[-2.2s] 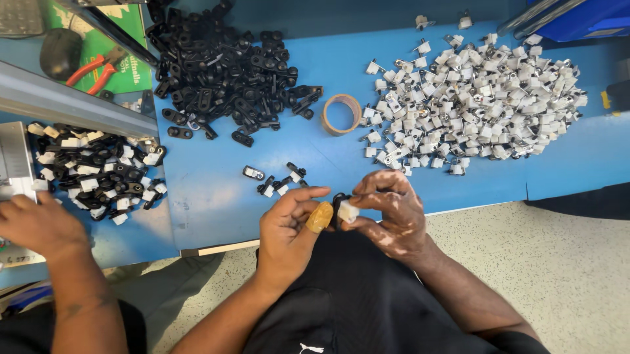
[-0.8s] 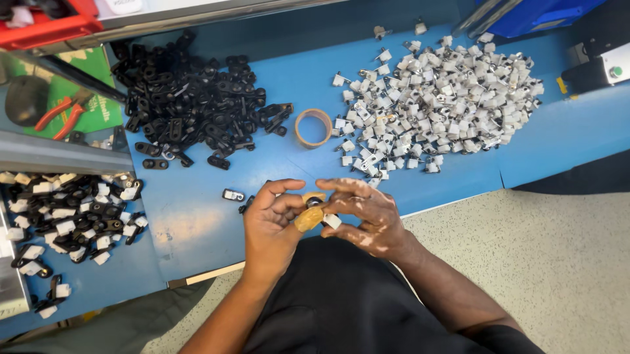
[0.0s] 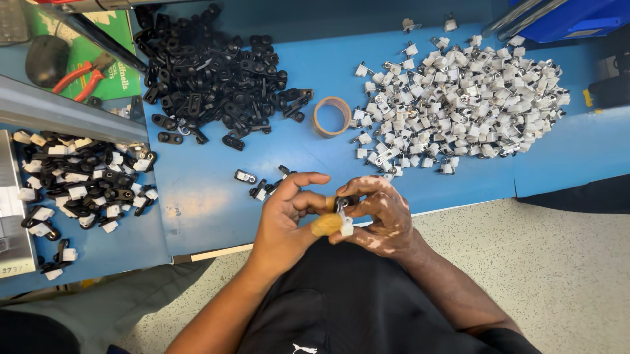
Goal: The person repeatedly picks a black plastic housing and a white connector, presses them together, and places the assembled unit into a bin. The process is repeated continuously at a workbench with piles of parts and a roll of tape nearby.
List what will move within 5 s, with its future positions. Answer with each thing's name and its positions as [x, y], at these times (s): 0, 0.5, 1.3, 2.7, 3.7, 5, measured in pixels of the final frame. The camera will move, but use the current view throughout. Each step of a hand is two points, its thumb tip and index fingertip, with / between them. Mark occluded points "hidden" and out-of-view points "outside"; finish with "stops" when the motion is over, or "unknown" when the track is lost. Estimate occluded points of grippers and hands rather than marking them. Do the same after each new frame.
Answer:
black plastic housing: [345, 203] [339, 202] [323, 206] [342, 220] [303, 226] [228, 208]
white connector: [346, 226] [342, 218] [333, 220] [336, 225] [294, 224] [232, 201]
left hand: [329, 213]/[324, 184] [321, 210]/[323, 190] [302, 208]/[312, 181] [318, 238]/[322, 215] [288, 234]/[286, 217] [222, 165]/[213, 156]
right hand: [332, 239]/[350, 212] [329, 238]/[349, 207] [325, 238]/[334, 210] [327, 242]/[335, 210] [305, 241]/[298, 216] [357, 188]/[351, 184]

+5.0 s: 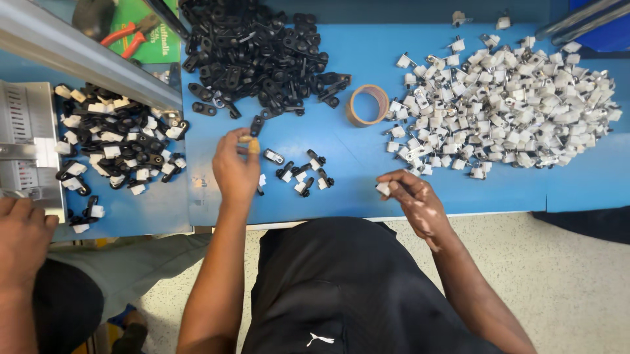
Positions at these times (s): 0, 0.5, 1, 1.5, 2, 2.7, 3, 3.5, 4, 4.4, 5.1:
black plastic housing: [256, 126] [279, 154] [302, 183] [311, 207] [306, 219] [309, 224] [311, 224] [308, 226] [303, 237] [311, 234] [301, 234]
white connector: [383, 188] [380, 227] [364, 196] [346, 189] [331, 209] [336, 208] [337, 205] [345, 188] [339, 201] [342, 198] [326, 202]
left hand: [256, 143]/[248, 133] [282, 131]/[268, 125] [300, 181]/[304, 168] [308, 195]/[322, 185] [312, 203]/[324, 212] [318, 226]/[316, 195] [318, 225]/[317, 196] [311, 219]/[312, 192] [306, 216]/[312, 194] [313, 208]/[318, 189] [298, 211]/[298, 196]
right hand: [387, 185]/[380, 181] [376, 232]/[373, 226] [364, 203]/[360, 196] [350, 199]/[349, 179] [340, 213]/[334, 207] [337, 221]/[337, 195] [341, 219]/[343, 195] [348, 199]/[350, 177] [343, 216]/[335, 188] [347, 211]/[338, 186] [332, 214]/[323, 189]

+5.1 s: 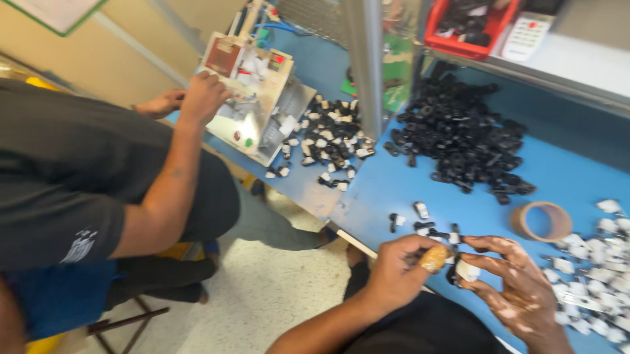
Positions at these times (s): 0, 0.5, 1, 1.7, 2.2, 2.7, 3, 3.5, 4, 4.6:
black plastic housing: [454, 270] [492, 280] [493, 282] [493, 285] [520, 285] [503, 286] [496, 273] [498, 262] [508, 279] [517, 284]
white connector: [468, 270] [513, 286] [518, 301] [524, 291] [549, 294] [526, 295] [528, 290] [533, 280] [514, 297] [531, 301]
left hand: [441, 260]/[446, 249] [482, 285]/[479, 283] [487, 301]/[482, 298] [473, 287]/[480, 278] [495, 304]/[499, 293] [487, 281]/[491, 283] [494, 283]/[491, 284] [482, 270]/[484, 264] [490, 274]/[495, 266] [492, 284]/[493, 279]
right hand: [466, 285]/[471, 258] [499, 297]/[499, 270] [498, 311]/[508, 288] [499, 301]/[517, 286] [515, 297]/[533, 284] [491, 293]/[503, 282] [492, 290]/[500, 279] [488, 282]/[499, 273] [489, 305]/[505, 285] [494, 306]/[524, 291]

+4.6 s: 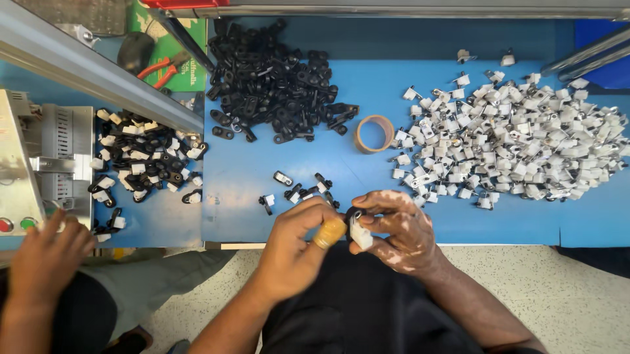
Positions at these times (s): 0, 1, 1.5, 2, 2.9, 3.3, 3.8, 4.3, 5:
black plastic housing: [351, 220] [320, 221] [302, 214] [292, 205] [277, 192] stops
white connector: [361, 236] [327, 239] [308, 229] [307, 214] [269, 190] stops
black plastic housing: hidden hidden hidden hidden [314, 161] [351, 206] [355, 230] [366, 246] [376, 230]
white connector: hidden hidden hidden hidden [423, 214] [407, 204] [386, 216] [381, 237] [388, 227]
left hand: [337, 229]/[337, 224] [322, 237]/[320, 230] [306, 214]/[317, 214] [310, 197]/[313, 190] [316, 168]/[304, 166] [347, 208]/[351, 197] [345, 222]/[357, 218] [354, 228]/[367, 237] [371, 250]/[368, 221]
right hand: [351, 243]/[363, 218] [328, 252]/[335, 222] [318, 238]/[314, 214] [283, 228]/[277, 199] [417, 218]/[423, 208] [405, 213]/[401, 196] [387, 220]/[383, 210] [381, 241]/[384, 231] [385, 239]/[392, 215]

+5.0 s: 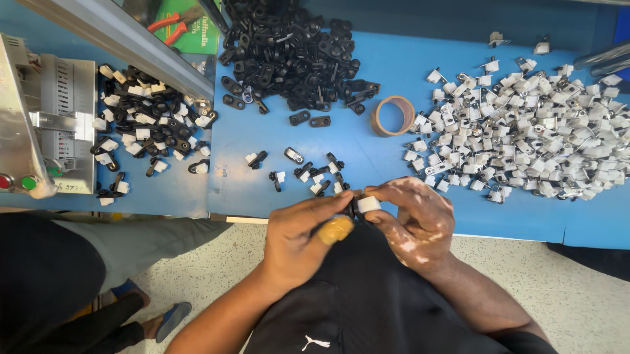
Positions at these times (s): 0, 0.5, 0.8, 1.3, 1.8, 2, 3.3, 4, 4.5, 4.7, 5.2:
black plastic housing: [354, 206] [356, 201] [377, 204] [386, 207] [384, 196] [365, 197] [304, 221] [321, 245] [352, 237] [342, 211] hidden
white connector: [368, 204] [370, 207] [385, 215] [398, 211] [397, 201] [390, 198] [313, 232] [328, 253] [361, 238] [354, 221] hidden
left hand: [347, 226]/[347, 195] [347, 211]/[346, 179] [358, 217]/[363, 206] [384, 223]/[375, 225] [371, 206]/[374, 208] [350, 212]/[360, 198] [295, 226]/[299, 229] [313, 253]/[313, 254] [347, 242]/[340, 245] [345, 234]/[337, 233] [289, 171]/[289, 171]
right hand: [363, 216]/[374, 192] [368, 224]/[380, 194] [377, 234]/[392, 209] [398, 225]/[409, 202] [386, 218]/[403, 194] [373, 208]/[379, 196] [350, 180]/[329, 184] [354, 211]/[344, 237] [362, 238]/[353, 221] [352, 214]/[347, 195] [282, 155]/[276, 133]

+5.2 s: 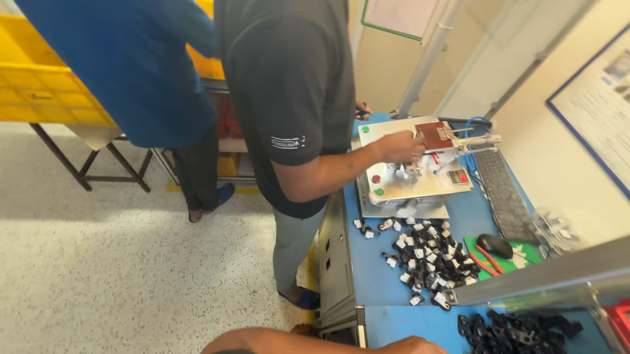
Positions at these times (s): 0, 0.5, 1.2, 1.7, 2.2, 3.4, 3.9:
black plastic housing: hidden hidden outside outside hidden [453, 295] [453, 295]
black plastic housing: [479, 353] [479, 353] [479, 353] [479, 353] [479, 353] outside outside
right hand: [431, 350]/[448, 336] [467, 333]/[492, 331] outside outside outside outside outside

